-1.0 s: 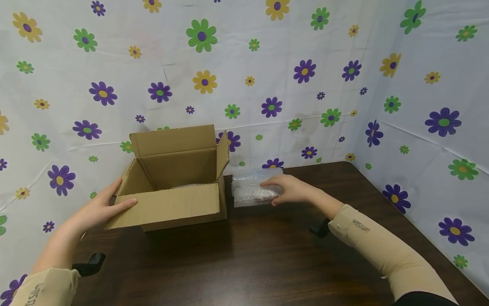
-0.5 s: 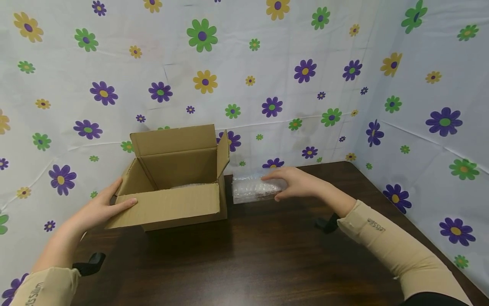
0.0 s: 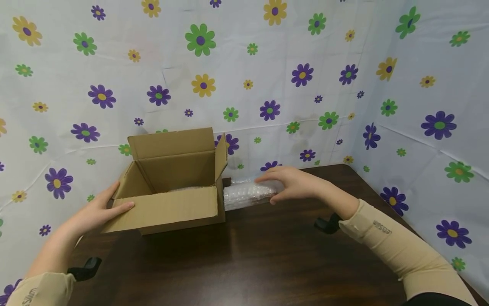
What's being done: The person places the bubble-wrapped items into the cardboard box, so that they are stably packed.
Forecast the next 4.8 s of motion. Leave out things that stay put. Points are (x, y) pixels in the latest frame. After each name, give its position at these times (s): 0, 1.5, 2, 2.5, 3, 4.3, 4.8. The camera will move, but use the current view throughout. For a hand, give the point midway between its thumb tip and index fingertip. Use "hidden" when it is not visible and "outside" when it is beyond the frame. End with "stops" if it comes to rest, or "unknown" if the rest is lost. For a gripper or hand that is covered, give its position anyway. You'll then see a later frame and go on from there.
bubble-wrapped item with dark contents: (256, 192) (214, 165) (196, 158) (181, 156) (172, 151) (165, 164) (170, 171)
right hand: (263, 193) (227, 162) (207, 155) (189, 153) (175, 150) (163, 163) (168, 170)

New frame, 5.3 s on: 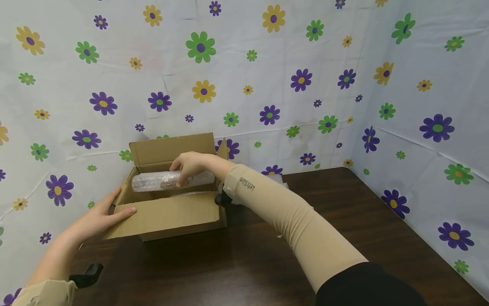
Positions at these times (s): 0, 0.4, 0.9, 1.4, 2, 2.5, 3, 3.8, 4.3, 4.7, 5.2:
right hand: (170, 179) (170, 182) (172, 181) (177, 158) (221, 134) (250, 155) (258, 175) (259, 191) (258, 194) stops

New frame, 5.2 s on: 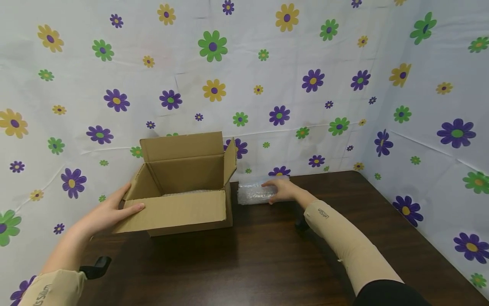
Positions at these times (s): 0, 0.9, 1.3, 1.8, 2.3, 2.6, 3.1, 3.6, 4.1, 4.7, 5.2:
clear bubble-wrapped item: (265, 193) (262, 185) (266, 178) (265, 168) (270, 153) (269, 143) (259, 132) (237, 127) (211, 131) (179, 144) (172, 153)
right hand: (265, 196) (266, 185) (271, 177) (275, 167) (278, 153) (277, 142) (267, 130) (243, 125) (219, 128) (185, 140) (174, 152)

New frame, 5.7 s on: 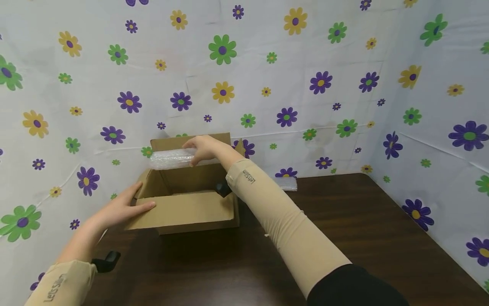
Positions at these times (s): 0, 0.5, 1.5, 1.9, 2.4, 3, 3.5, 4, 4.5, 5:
clear bubble-wrapped item: (183, 158) (184, 163) (198, 181) stops
bluish-white bubble-wrapped item: (287, 184) (287, 184) (287, 184) (287, 184) (287, 184) (287, 184) (287, 184) (287, 184) (270, 184) (271, 184)
right hand: (184, 157) (184, 162) (186, 162) (184, 165) (213, 152) (270, 158) (278, 170) (273, 180) (275, 183) (275, 184)

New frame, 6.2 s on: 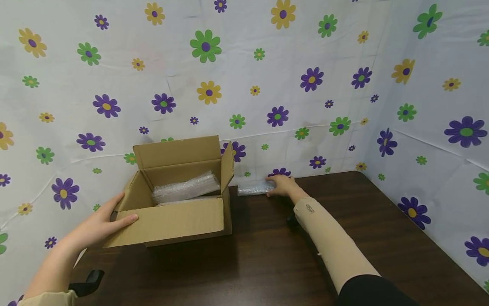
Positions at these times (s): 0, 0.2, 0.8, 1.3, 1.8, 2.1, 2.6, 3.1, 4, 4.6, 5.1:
bluish-white bubble-wrapped item: (262, 188) (262, 188) (266, 186) (269, 181) (274, 183) (276, 186) (278, 189) (281, 192) (265, 202) (233, 179) (198, 164)
right hand: (266, 187) (266, 187) (272, 185) (278, 180) (284, 182) (286, 184) (290, 188) (292, 189) (279, 197) (248, 172) (213, 159)

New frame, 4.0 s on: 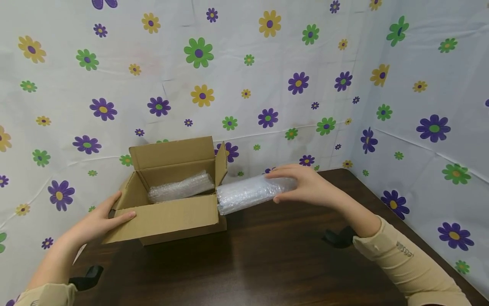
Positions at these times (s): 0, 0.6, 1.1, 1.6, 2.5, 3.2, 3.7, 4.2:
bluish-white bubble-wrapped item: (256, 192) (226, 171) (193, 158) (174, 158) (168, 169) (171, 183) (175, 196) (175, 196)
right hand: (269, 189) (240, 167) (208, 156) (187, 155) (172, 168) (174, 180) (177, 183) (179, 169)

